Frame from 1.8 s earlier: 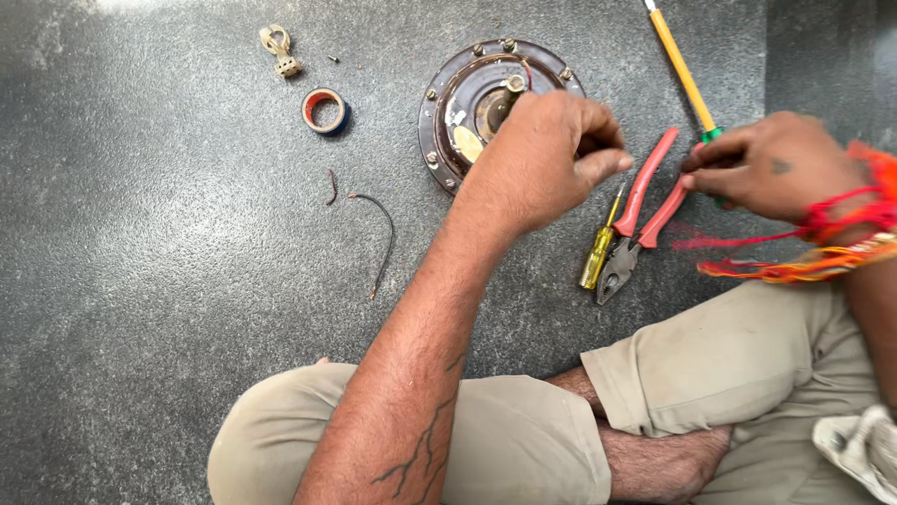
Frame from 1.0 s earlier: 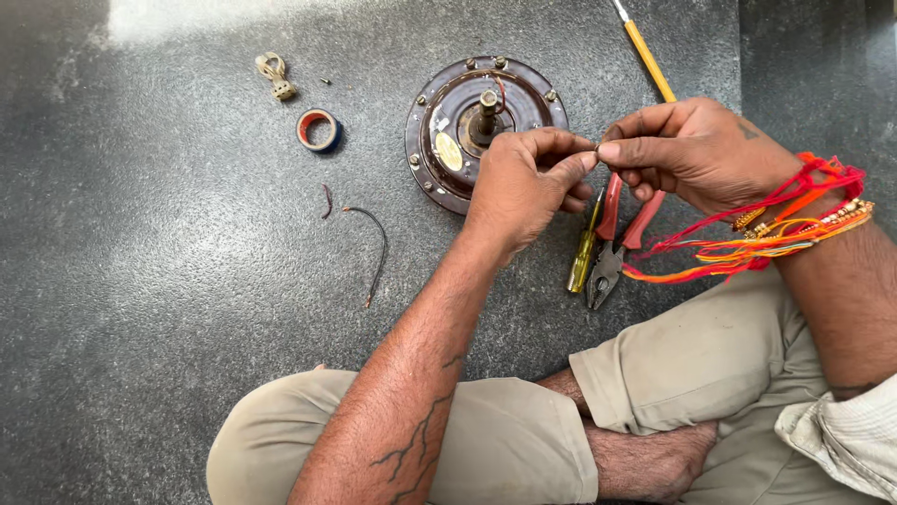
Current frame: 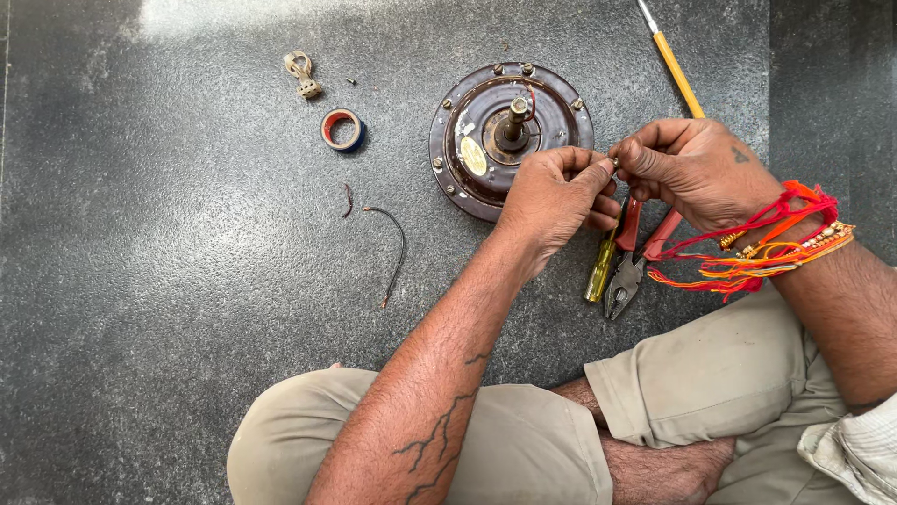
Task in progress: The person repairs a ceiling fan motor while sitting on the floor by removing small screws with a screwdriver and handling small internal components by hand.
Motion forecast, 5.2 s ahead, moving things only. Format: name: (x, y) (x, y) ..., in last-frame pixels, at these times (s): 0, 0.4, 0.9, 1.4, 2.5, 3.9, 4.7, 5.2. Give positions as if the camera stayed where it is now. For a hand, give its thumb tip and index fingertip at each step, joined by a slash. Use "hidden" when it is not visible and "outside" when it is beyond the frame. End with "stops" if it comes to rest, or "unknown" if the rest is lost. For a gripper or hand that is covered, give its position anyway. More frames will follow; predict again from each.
small metal screw: (615, 163) (602, 161) (604, 170) (587, 172) (584, 170) (587, 160) stops
left hand: (610, 161)/(614, 177) (597, 155)/(612, 172) (602, 165)/(604, 179) (503, 184)/(463, 152) (506, 183)/(468, 148) (510, 190)/(473, 157) (510, 186)/(472, 151) (512, 188)/(473, 148)
right hand: (628, 148)/(618, 165) (611, 166)/(613, 154) (614, 179)/(609, 162) (600, 179)/(590, 161) (592, 182)/(590, 162) (591, 166)/(589, 153) (599, 166)/(593, 147) (604, 163)/(592, 152)

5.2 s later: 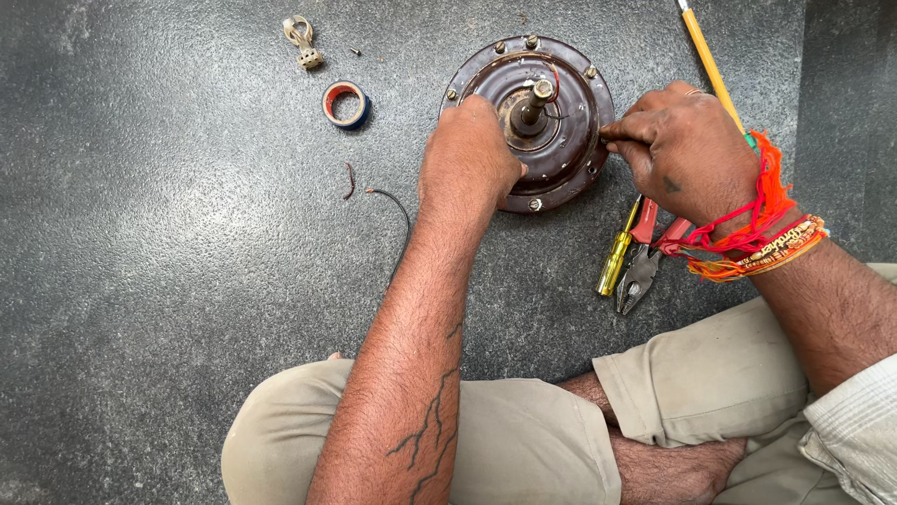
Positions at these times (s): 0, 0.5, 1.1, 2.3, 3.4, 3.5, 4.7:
left hand: (525, 170)/(485, 128) (525, 172)/(486, 131) (521, 172)/(490, 142) (513, 173)/(479, 145) (518, 175)/(482, 146) stops
right hand: (618, 147)/(607, 136) (618, 156)/(604, 139) (607, 156)/(608, 136) (603, 159)/(602, 145) (608, 157)/(597, 143) (610, 156)/(597, 142) (595, 153)/(600, 136)

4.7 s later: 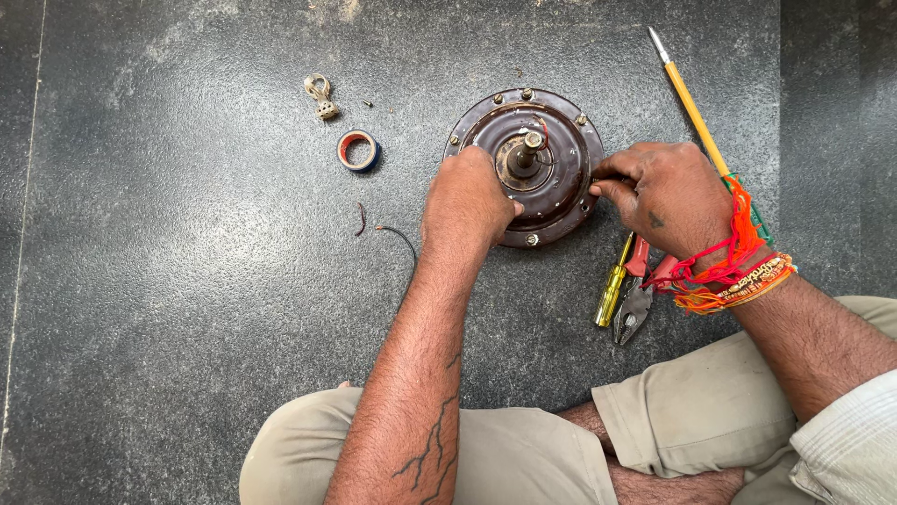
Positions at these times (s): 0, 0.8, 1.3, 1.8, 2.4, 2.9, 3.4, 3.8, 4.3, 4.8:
small metal screw: (591, 181) hidden hidden hidden hidden hidden hidden hidden hidden (612, 186)
left hand: (523, 211)/(489, 184) (520, 210)/(485, 178) (525, 210)/(493, 180) (521, 212)/(485, 176) (519, 213)/(488, 183) (520, 212)/(487, 178) (559, 214)/(527, 193) (580, 200)/(579, 196) (480, 165)/(434, 170) (475, 149)/(453, 136)
right hand: (593, 191)/(597, 174) (590, 196)/(611, 182) (602, 195)/(605, 174) (592, 200)/(620, 184) (597, 202)/(608, 183) (597, 200)/(618, 188) (588, 217)/(589, 185) (589, 208)/(589, 182) (648, 153)/(644, 152) (620, 179)/(613, 194)

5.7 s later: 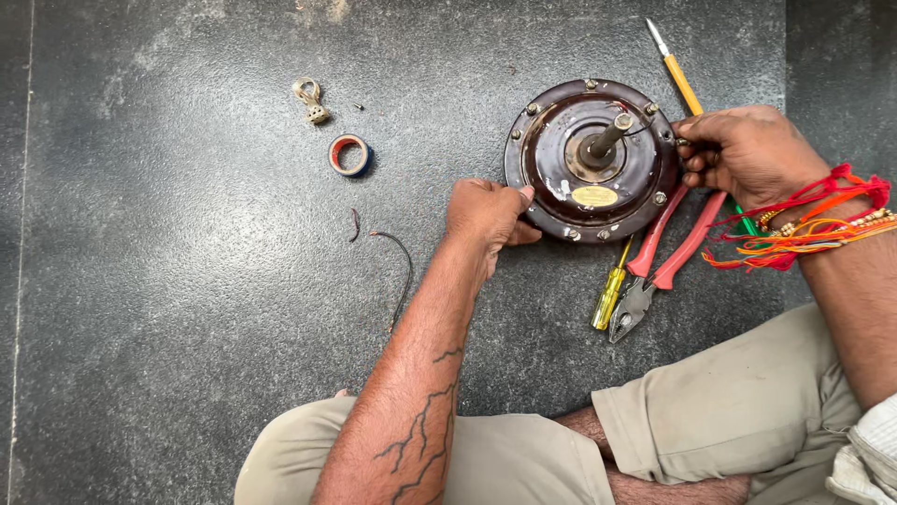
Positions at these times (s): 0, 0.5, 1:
round brown ceiling fan motor: (593, 161) (503, 152) (522, 137)
left hand: (528, 188)/(521, 204) (418, 131)/(408, 122) (488, 91)/(458, 90)
right hand: (689, 128)/(676, 137) (664, 125)/(656, 117) (735, 152)/(739, 149)

